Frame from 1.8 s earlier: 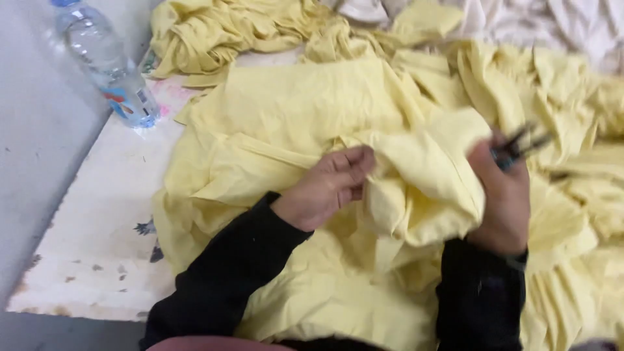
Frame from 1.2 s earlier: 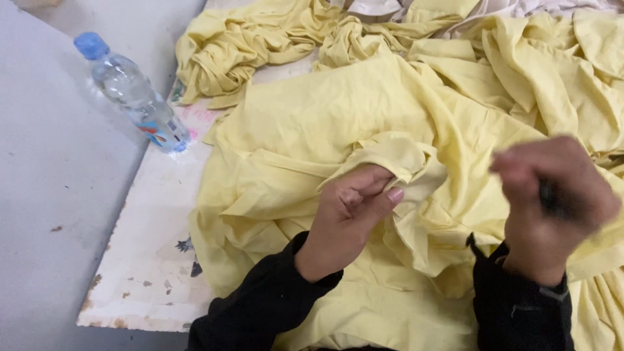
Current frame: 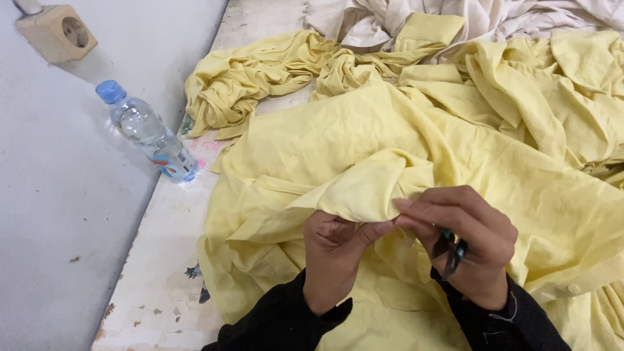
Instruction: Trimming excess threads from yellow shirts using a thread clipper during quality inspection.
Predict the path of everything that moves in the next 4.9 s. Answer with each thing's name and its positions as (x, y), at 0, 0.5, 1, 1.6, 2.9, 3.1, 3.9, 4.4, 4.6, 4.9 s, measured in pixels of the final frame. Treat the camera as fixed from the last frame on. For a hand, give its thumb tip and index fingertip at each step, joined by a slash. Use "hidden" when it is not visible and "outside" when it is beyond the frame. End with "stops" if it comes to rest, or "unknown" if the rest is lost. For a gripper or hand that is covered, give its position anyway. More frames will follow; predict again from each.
black and teal thread clipper: (451, 252) (453, 217) (428, 225) (445, 231) (435, 225) (420, 228) (434, 234) (528, 182) (527, 180) (533, 174)
left hand: (393, 224)/(382, 197) (378, 222)/(362, 199) (379, 224)/(365, 207) (370, 205)/(390, 214) (377, 233)/(375, 227) (383, 238)/(378, 232) (347, 209)/(343, 222) (330, 176)/(327, 180) (357, 179)/(352, 180) (322, 162)/(333, 147)
right hand: (402, 216)/(404, 204) (428, 219)/(450, 198) (426, 225)/(440, 217) (425, 204)/(419, 225) (416, 235)/(427, 206) (406, 233)/(414, 214) (396, 280)/(420, 211) (487, 173)/(479, 166) (491, 173)/(498, 189) (488, 164)/(531, 180)

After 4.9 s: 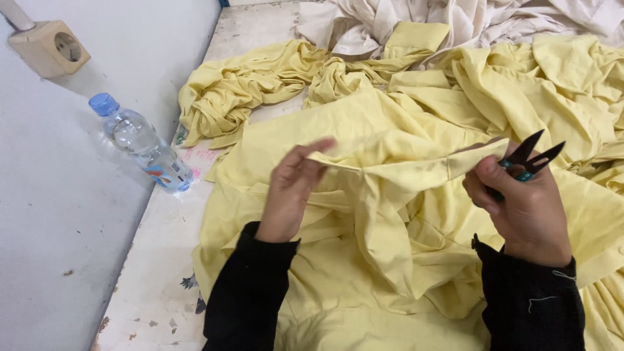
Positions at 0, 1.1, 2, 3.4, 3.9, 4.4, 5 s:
black and teal thread clipper: (522, 168) (431, 228) (410, 250) (420, 250) (419, 252) (421, 260) (442, 262)
yellow button-up shirt: (380, 210) (386, 223) (372, 215) (379, 212) (378, 214) (391, 222) (406, 227)
left hand: (318, 162)/(328, 147) (388, 264)/(383, 259) (385, 253)/(377, 251) (386, 261)/(372, 254) (397, 279)/(380, 265) (406, 283)/(390, 291) (406, 269)/(398, 270)
right hand: (479, 159)/(520, 174) (405, 231)/(389, 228) (376, 249)/(373, 244) (389, 244)/(392, 261) (390, 251)/(399, 269) (397, 274)/(402, 284) (407, 253)/(403, 257)

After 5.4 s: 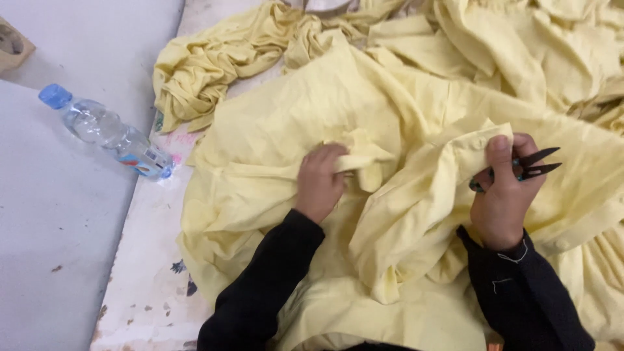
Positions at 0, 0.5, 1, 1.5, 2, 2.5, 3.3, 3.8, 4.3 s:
black and teal thread clipper: (520, 170) (431, 171) (423, 119) (403, 164) (384, 158) (379, 185) (445, 118) (426, 134) (410, 146)
yellow button-up shirt: (375, 190) (339, 196) (345, 180) (335, 183) (335, 189) (340, 186) (339, 182) (338, 183) (331, 189)
left hand: (336, 175)/(348, 153) (314, 170)/(298, 200) (330, 158)/(328, 167) (308, 160)/(297, 184) (333, 180)/(341, 174) (333, 180)/(336, 164) (298, 182)/(321, 176) (322, 213)/(334, 181) (341, 197)/(300, 197)
right hand: (501, 136)/(499, 153) (392, 196)/(380, 132) (387, 118)/(376, 114) (362, 169)/(368, 184) (388, 174)/(372, 136) (368, 193)/(368, 170) (411, 110)/(416, 121) (379, 136)/(395, 116) (370, 141)/(367, 150)

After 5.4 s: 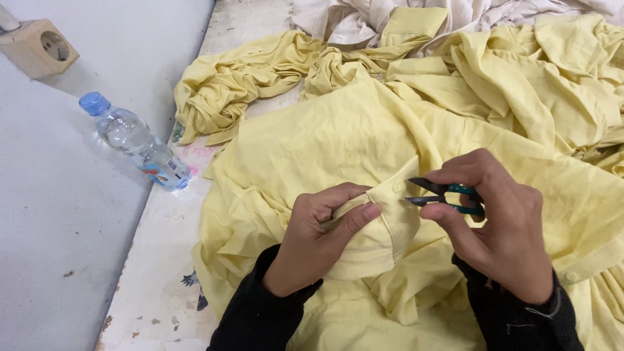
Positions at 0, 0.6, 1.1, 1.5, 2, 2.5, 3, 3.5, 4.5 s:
black and teal thread clipper: (446, 196) (430, 208) (405, 204) (461, 190) (424, 262) (430, 252) (409, 205) (434, 201) (527, 188)
left hand: (376, 207)/(386, 204) (385, 210)/(382, 216) (382, 214)/(380, 214) (388, 216)/(379, 216) (361, 196)/(354, 165) (390, 221)/(331, 142) (381, 216)/(307, 137) (381, 209)/(295, 137) (346, 166)/(360, 167)
right hand: (422, 206)/(436, 177) (405, 220)/(432, 191) (394, 211)/(415, 196) (441, 200)/(455, 172) (395, 229)/(386, 220) (405, 227)/(387, 221) (388, 216)/(391, 195) (412, 206)/(427, 180) (490, 205)/(498, 204)

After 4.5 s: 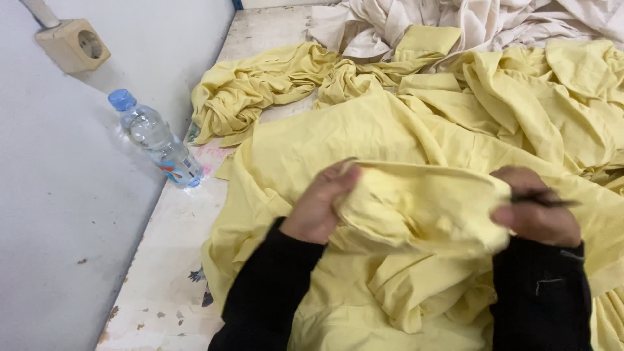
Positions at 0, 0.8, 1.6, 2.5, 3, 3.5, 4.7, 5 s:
black and teal thread clipper: (536, 201) (452, 179) (468, 213) (445, 207) (424, 217) (423, 217) (462, 178) (451, 160)
left hand: (360, 170)/(374, 173) (400, 244)/(406, 198) (389, 211)/(401, 213) (380, 196)/(355, 221) (381, 199)/(374, 229) (372, 194)/(362, 227) (356, 194)/(359, 189) (380, 193)/(398, 199)
right hand: (500, 216)/(507, 216) (417, 177)/(417, 178) (413, 203)/(415, 179) (425, 243)/(429, 176) (402, 226)/(407, 208) (397, 226)/(407, 205) (418, 183)/(426, 176) (414, 154)/(420, 159)

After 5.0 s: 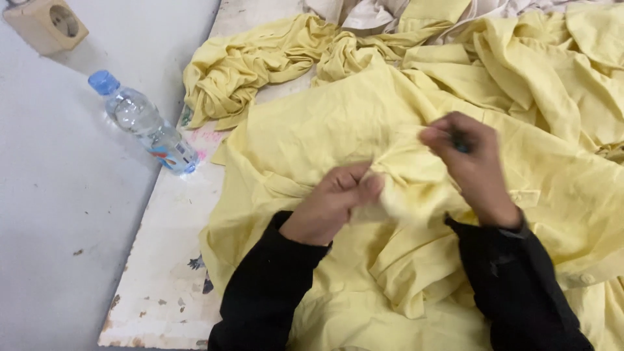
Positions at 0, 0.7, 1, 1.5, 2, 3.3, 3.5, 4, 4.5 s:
black and teal thread clipper: (458, 140) (460, 218) (474, 203) (501, 184) (441, 208) (448, 192) (475, 171) (421, 172) (451, 128)
yellow button-up shirt: (390, 195) (402, 196) (406, 196) (404, 199) (406, 200) (401, 199) (399, 200) (382, 203) (382, 194)
left hand: (381, 179)/(399, 184) (415, 202)/(438, 195) (426, 202)/(425, 173) (411, 205)/(413, 213) (407, 204)/(401, 223) (385, 189)/(399, 173) (388, 184)/(399, 173) (360, 161)/(322, 175) (332, 156)/(328, 126)
right hand: (418, 135)/(424, 139) (426, 185)/(419, 178) (415, 203)/(429, 197) (531, 187)/(481, 177) (431, 218)/(436, 194) (428, 193)/(438, 180) (460, 180)/(457, 160) (394, 193)/(397, 184) (431, 124)/(438, 121)

